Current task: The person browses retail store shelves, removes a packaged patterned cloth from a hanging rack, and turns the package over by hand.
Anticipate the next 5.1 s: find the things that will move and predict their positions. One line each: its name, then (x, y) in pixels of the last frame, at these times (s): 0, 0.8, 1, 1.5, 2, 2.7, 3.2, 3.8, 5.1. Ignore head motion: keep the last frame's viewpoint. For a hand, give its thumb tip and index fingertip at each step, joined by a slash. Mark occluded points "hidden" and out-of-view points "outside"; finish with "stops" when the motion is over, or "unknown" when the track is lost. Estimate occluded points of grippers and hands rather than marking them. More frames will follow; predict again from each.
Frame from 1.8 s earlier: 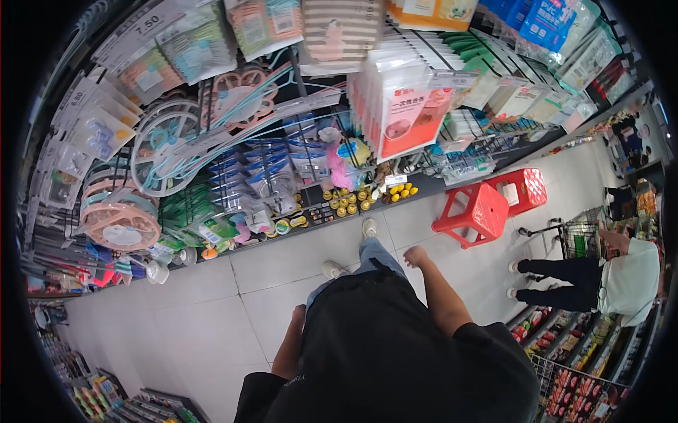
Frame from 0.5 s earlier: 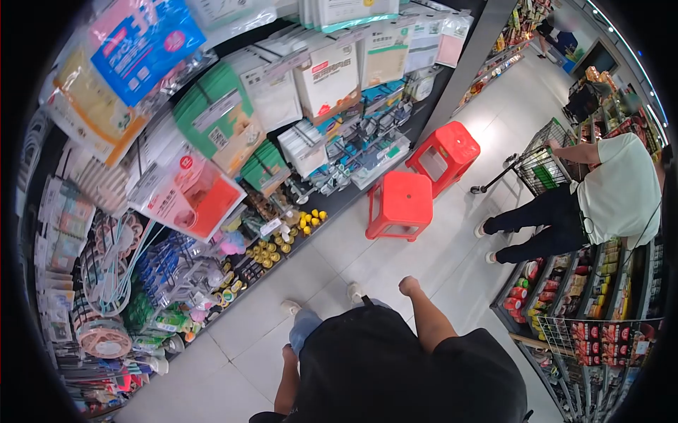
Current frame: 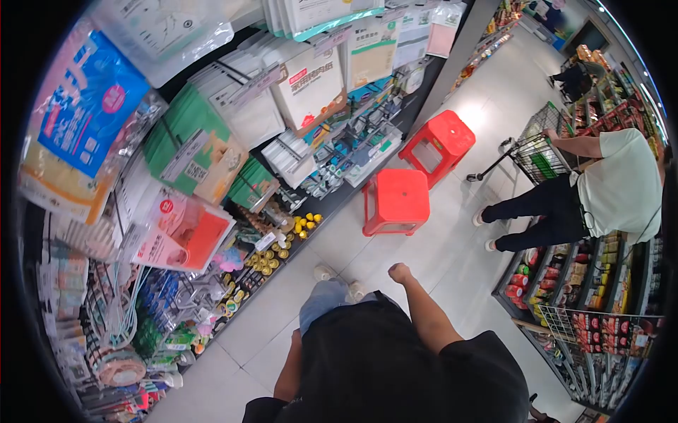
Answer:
left hand: (304, 327)/(304, 326) (333, 301)/(326, 298) (344, 292)/(346, 299) (354, 309)/(353, 313) (354, 321)/(356, 323) (365, 337)/(361, 338) (366, 345)/(366, 348) (352, 298)/(355, 301) (363, 284)/(363, 284)
right hand: (390, 270)/(391, 271) (412, 205)/(413, 209) (416, 198)/(418, 201) (419, 219)/(421, 222) (421, 232)/(420, 229) (426, 236)/(428, 236) (389, 228)/(388, 226) (446, 83)/(443, 86) (443, 33)/(446, 36)

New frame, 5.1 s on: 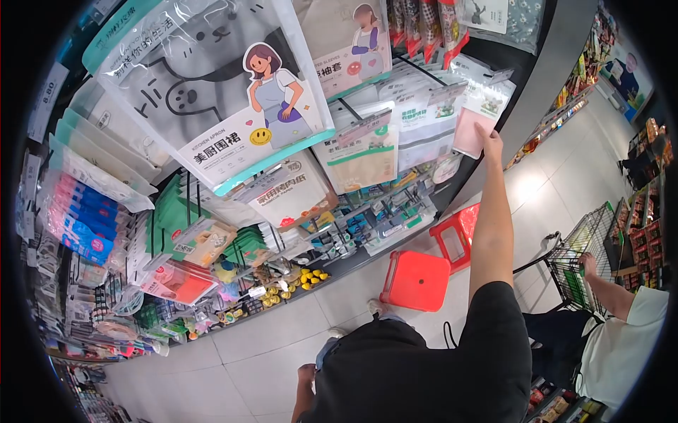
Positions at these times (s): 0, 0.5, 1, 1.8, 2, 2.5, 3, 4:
pink cloth package: (478, 121) (483, 125) (488, 126) (481, 119) (482, 120) (492, 127) (493, 129) (477, 117)
right hand: (478, 125)/(485, 126) (481, 129)/(482, 125) (497, 129)/(495, 126) (487, 129)/(490, 130) (492, 127)/(495, 127) (509, 127)/(506, 123) (516, 127)/(511, 123) (448, 204)/(454, 207)

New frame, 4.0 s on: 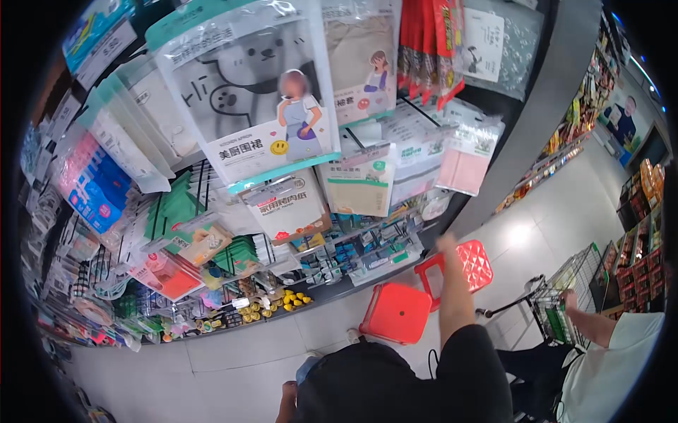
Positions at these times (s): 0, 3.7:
right hand: (434, 239)/(440, 242) (524, 84)/(506, 89)

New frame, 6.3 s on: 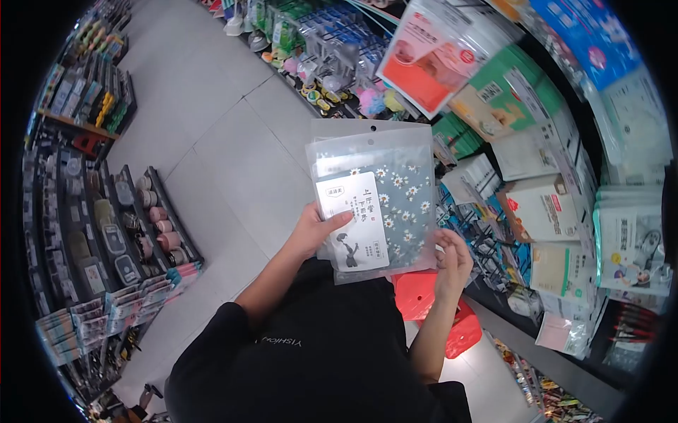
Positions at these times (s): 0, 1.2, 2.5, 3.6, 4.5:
daisy-patterned cloth package: (377, 204) (276, 117) (263, 48) (200, 43) (167, 31)
daisy-patterned cloth package: (315, 159) (233, 119) hidden hidden hidden
left hand: (345, 214)/(350, 204) (230, 128)/(247, 133) (223, 58)/(237, 67) (176, 57)/(185, 61) (149, 43)/(157, 45)
right hand: (444, 243)/(443, 230) (307, 134)/(310, 131) (292, 50)/(301, 52) (215, 34)/(216, 36) (182, 18)/(183, 20)

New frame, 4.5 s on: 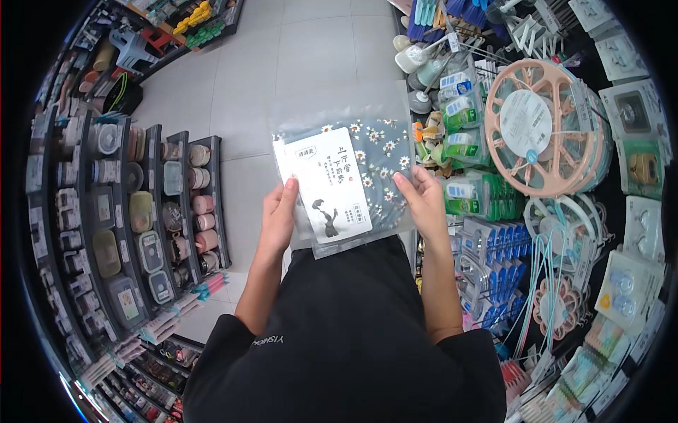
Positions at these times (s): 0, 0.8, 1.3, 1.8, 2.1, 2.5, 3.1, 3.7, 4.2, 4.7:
daisy-patterned cloth package: (347, 180) (412, 76) (417, 62) (462, 29) (447, 10) outside (434, 14) (396, 18) hidden hidden
daisy-patterned cloth package: hidden hidden (375, 12) outside outside outside outside (310, 16) (371, 19) (373, 10)
left hand: (290, 179)/(308, 183) (365, 57)/(375, 74) (339, 0)/(349, 13) outside outside outside outside outside/(327, 5) (336, 2)/(339, 12) outside/(334, 5)
right hand: (398, 176)/(396, 174) (448, 93)/(447, 96) (442, 44)/(427, 43) (434, 26)/(412, 22) (418, 11)/(397, 10) (397, 4)/(377, 6) (419, 14)/(389, 16) (419, 31)/(411, 32) (408, 30)/(403, 29) (376, 19)/(386, 26)

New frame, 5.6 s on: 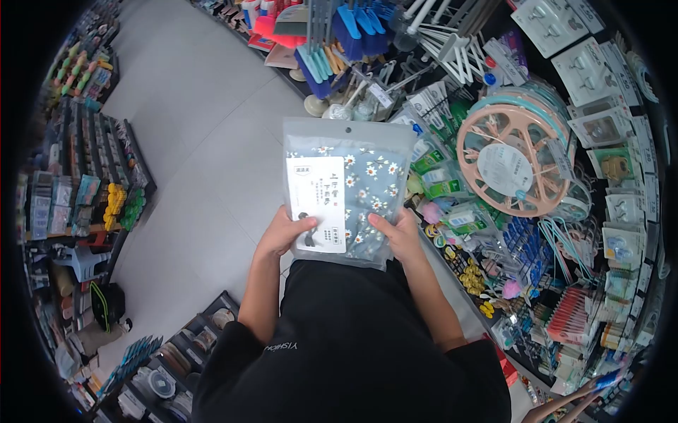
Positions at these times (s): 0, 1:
daisy-patterned cloth package: (345, 194) (242, 180)
left hand: (315, 216)/(319, 205) (233, 192)/(238, 197)
right hand: (371, 215)/(368, 207) (374, 224)/(380, 232)

